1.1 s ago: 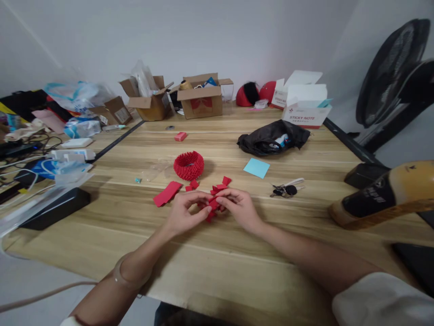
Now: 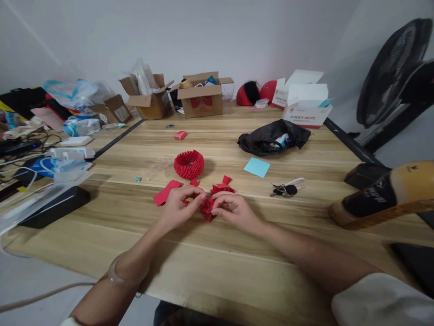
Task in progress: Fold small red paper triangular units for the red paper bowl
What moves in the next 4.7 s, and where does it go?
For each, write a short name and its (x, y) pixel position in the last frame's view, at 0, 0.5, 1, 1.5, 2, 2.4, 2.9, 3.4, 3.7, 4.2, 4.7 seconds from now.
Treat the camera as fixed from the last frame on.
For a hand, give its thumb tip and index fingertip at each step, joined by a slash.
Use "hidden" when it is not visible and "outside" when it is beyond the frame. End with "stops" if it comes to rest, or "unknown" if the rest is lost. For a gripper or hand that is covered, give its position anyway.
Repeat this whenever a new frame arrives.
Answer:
left hand: (205, 197)/(206, 200) (208, 200)/(209, 199) (210, 202)/(211, 202) (208, 202)/(209, 205) (210, 204)/(210, 206) (210, 204)/(210, 206) (208, 204)/(209, 206) (209, 206)/(207, 209) (208, 205)/(208, 207) stops
right hand: (211, 212)/(215, 214) (211, 212)/(213, 215) (212, 212)/(214, 216) (215, 206)/(217, 207) (216, 203)/(216, 204) (216, 202)/(216, 199) (215, 203)/(213, 204) (217, 202)/(216, 205) (215, 202)/(215, 203) (216, 203)/(215, 201) (217, 203)/(215, 206)

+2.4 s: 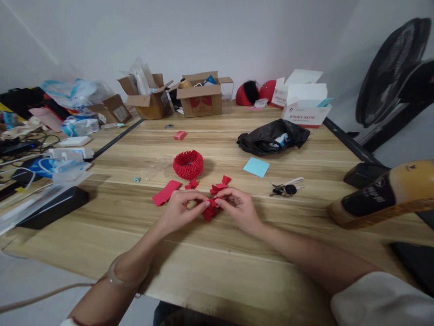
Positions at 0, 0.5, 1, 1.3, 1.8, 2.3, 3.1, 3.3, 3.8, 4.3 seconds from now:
right hand: (216, 201)/(215, 199) (214, 203)/(213, 204) (217, 201)/(215, 204) (214, 202)/(214, 203) (215, 203)/(214, 200) (216, 202)/(214, 206) (213, 206)/(216, 204) (213, 206)/(216, 204) (213, 206)/(215, 203) (212, 210)/(211, 208)

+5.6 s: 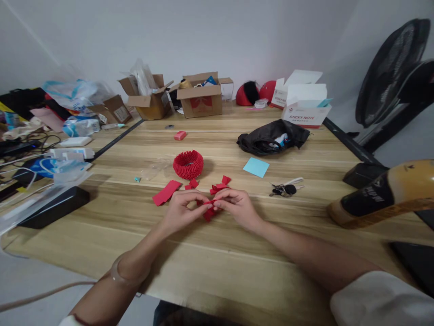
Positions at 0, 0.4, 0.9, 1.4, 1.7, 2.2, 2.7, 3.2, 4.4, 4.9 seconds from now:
small red paper piece: hidden hidden hidden hidden (173, 186) (170, 191) (193, 184) (212, 196) (212, 202) (212, 202)
left hand: (211, 205)/(211, 206) (211, 204)/(211, 205) (210, 204)/(210, 205) (183, 182)/(184, 188) (176, 192)/(171, 194) (166, 187)/(168, 196) (190, 189)/(191, 188) (210, 202)/(213, 206) (212, 200)/(212, 195) (214, 201)/(214, 195)
right hand: (213, 205)/(214, 202) (213, 205)/(214, 202) (213, 205)/(214, 202) (215, 198)/(218, 199) (217, 195)/(225, 199) (224, 186)/(228, 197) (212, 206)/(209, 204) (212, 201)/(208, 197) (215, 197)/(214, 200) (216, 195)/(213, 199)

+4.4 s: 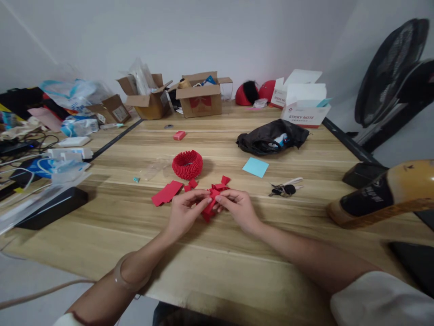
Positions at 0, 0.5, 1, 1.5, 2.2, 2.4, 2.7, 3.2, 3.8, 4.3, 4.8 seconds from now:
left hand: (211, 200)/(211, 195) (213, 202)/(213, 195) (212, 202)/(214, 195) (213, 202)/(215, 194) (212, 202)/(215, 195) (212, 202)/(215, 197) (213, 204)/(216, 201) (212, 200)/(214, 199) (210, 198)/(202, 179) (208, 200)/(211, 203) (209, 201)/(211, 202)
right hand: (214, 197)/(213, 200) (216, 195)/(213, 200) (215, 195)/(213, 200) (216, 196)/(214, 200) (215, 196)/(215, 203) (212, 199)/(217, 207) (217, 194)/(218, 202) (210, 202)/(214, 211) (213, 200)/(215, 206) (218, 197)/(216, 199) (212, 207)/(211, 201)

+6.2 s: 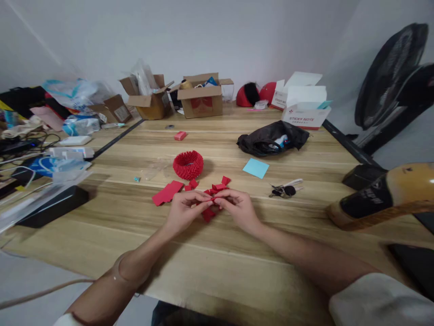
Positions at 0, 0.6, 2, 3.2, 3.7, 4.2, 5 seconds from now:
small red paper piece: hidden hidden hidden (173, 188) (173, 189) (172, 190) (191, 187)
left hand: (212, 205)/(211, 205) (212, 205)/(210, 207) (201, 207)/(201, 210) (178, 188)/(179, 189) (177, 194)/(173, 198) (174, 194)/(173, 197) (193, 190)/(193, 187)
right hand: (215, 201)/(214, 199) (215, 201)/(213, 203) (217, 196)/(218, 198) (224, 188)/(226, 199) (221, 190)/(225, 199) (222, 191)/(224, 199) (217, 196)/(217, 205)

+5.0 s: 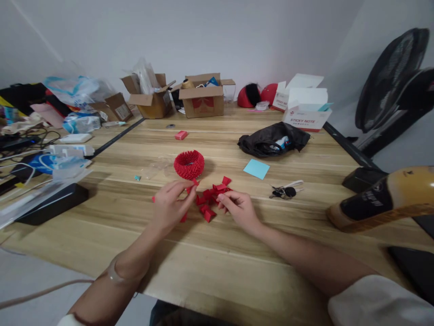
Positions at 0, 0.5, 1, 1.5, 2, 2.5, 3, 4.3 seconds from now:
small red paper piece: (192, 187) (213, 195) (216, 198) (216, 201) stops
left hand: (194, 189)/(194, 187) (209, 203)/(213, 201) (211, 204)/(214, 203) stops
right hand: (218, 196)/(218, 205) (214, 202)/(208, 203) (214, 201)/(212, 206) (215, 200)/(211, 204) (215, 199)/(216, 208) stops

